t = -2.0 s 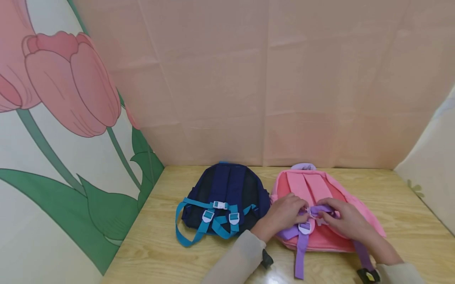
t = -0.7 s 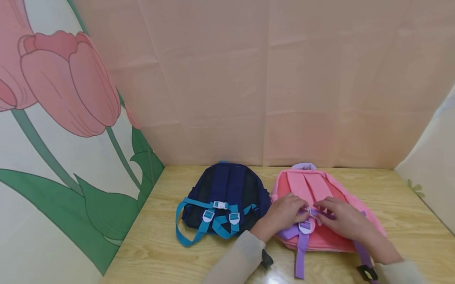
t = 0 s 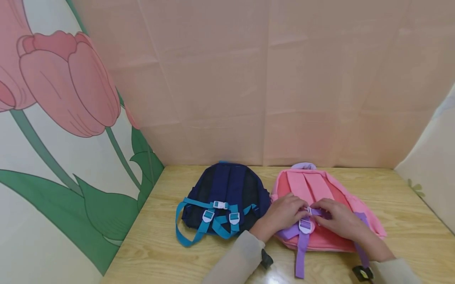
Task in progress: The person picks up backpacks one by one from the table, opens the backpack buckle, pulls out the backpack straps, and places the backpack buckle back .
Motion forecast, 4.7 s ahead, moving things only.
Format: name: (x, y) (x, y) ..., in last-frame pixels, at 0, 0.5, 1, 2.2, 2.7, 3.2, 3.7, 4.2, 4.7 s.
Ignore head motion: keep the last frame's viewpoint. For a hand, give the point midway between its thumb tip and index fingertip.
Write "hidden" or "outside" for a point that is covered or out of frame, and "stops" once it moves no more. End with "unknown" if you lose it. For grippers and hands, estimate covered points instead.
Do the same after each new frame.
left hand: (318, 212) (319, 212) (322, 215) (324, 216) stops
right hand: (320, 214) (321, 214) (325, 214) (330, 215) (333, 215) (335, 215) (337, 216) (341, 216) (342, 216)

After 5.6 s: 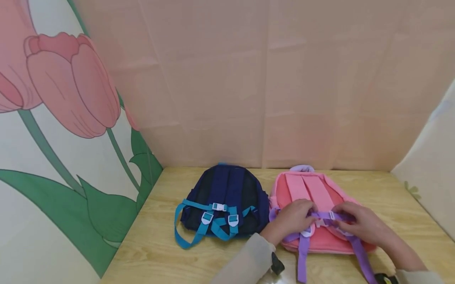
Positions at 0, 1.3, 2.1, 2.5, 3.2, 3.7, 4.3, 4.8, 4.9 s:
right hand: (343, 219) (349, 218) (352, 219) (354, 218) (358, 217) (361, 218) (364, 219) stops

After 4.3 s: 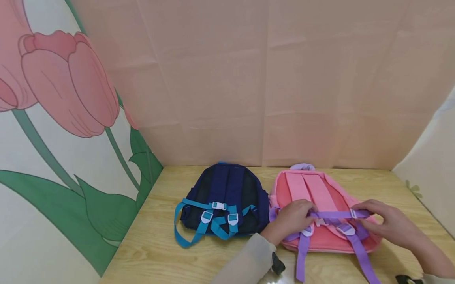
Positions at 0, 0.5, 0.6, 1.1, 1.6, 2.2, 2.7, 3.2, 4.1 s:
left hand: (325, 216) (327, 216) (327, 216) (328, 217) (330, 219) (330, 220) (330, 218) (323, 213) (274, 207)
right hand: (365, 217) (368, 218) (368, 218) (371, 220) (372, 222) (371, 222) (371, 219) (350, 209) (302, 202)

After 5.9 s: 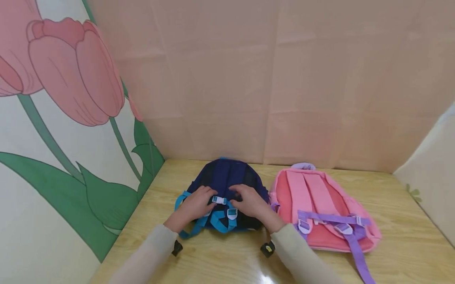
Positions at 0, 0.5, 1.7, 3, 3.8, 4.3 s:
right hand: (238, 196) (230, 200) (230, 203) stops

